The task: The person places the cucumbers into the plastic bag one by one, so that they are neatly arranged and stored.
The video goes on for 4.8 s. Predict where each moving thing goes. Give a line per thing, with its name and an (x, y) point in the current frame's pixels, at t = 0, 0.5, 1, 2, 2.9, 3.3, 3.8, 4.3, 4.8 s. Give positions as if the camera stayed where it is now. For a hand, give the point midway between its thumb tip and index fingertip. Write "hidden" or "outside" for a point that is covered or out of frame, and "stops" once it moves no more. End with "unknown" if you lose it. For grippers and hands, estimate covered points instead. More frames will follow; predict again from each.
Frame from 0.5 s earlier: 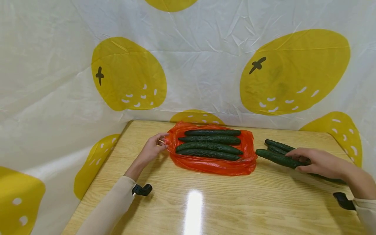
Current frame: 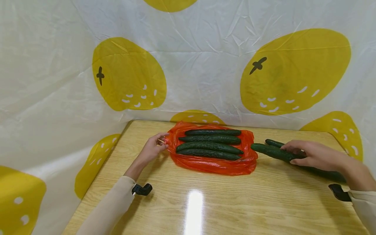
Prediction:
dark green cucumber: (297, 159) (288, 156) (277, 151) (252, 143) (234, 143) (226, 142) (218, 143) (212, 144) (209, 145)
right hand: (291, 156) (281, 154) (273, 149) (251, 144) (235, 144) (227, 144) (218, 145) (210, 145) (207, 147)

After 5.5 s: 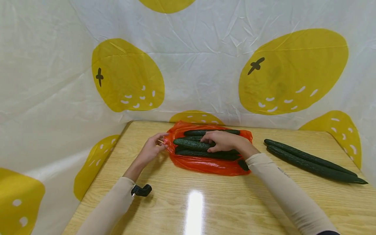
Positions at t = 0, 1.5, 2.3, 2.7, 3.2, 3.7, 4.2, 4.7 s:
right hand: (207, 148) (235, 146) (265, 146) (277, 151) (293, 154) (302, 157) (302, 161) (302, 161)

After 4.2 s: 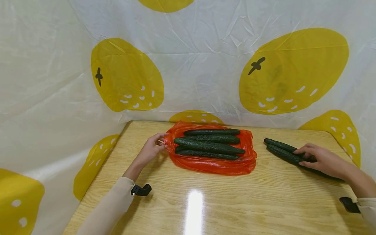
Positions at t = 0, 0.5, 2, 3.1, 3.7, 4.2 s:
dark green cucumber: (314, 168) (314, 167) (312, 170) (309, 174) (297, 159) (282, 150)
right hand: (302, 160) (302, 160) (303, 165) (301, 167) (291, 154) (274, 146)

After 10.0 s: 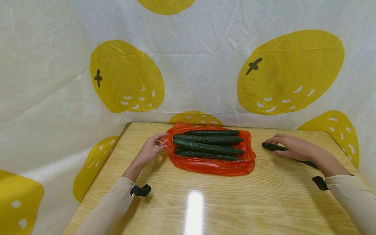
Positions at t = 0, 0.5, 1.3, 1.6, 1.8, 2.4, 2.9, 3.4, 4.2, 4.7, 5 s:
dark green cucumber: (308, 161) (308, 161) (308, 159) (308, 159) (308, 159) (306, 161) (300, 154) (292, 147) (279, 138) (266, 134) (256, 132)
right hand: (274, 149) (285, 152) (302, 156) (301, 156) (300, 155) (298, 157) (295, 152) (290, 146) (275, 138) (263, 135) (256, 132)

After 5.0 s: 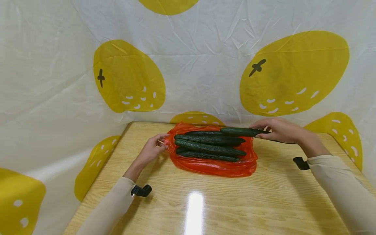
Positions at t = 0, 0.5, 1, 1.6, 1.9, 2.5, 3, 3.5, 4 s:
dark green cucumber: (258, 134) (247, 131) (235, 131) (223, 133) (217, 133) (212, 133) stops
right hand: (258, 134) (246, 131) (234, 132) (223, 133) (218, 132) (212, 131) (209, 133) (213, 133) (216, 133)

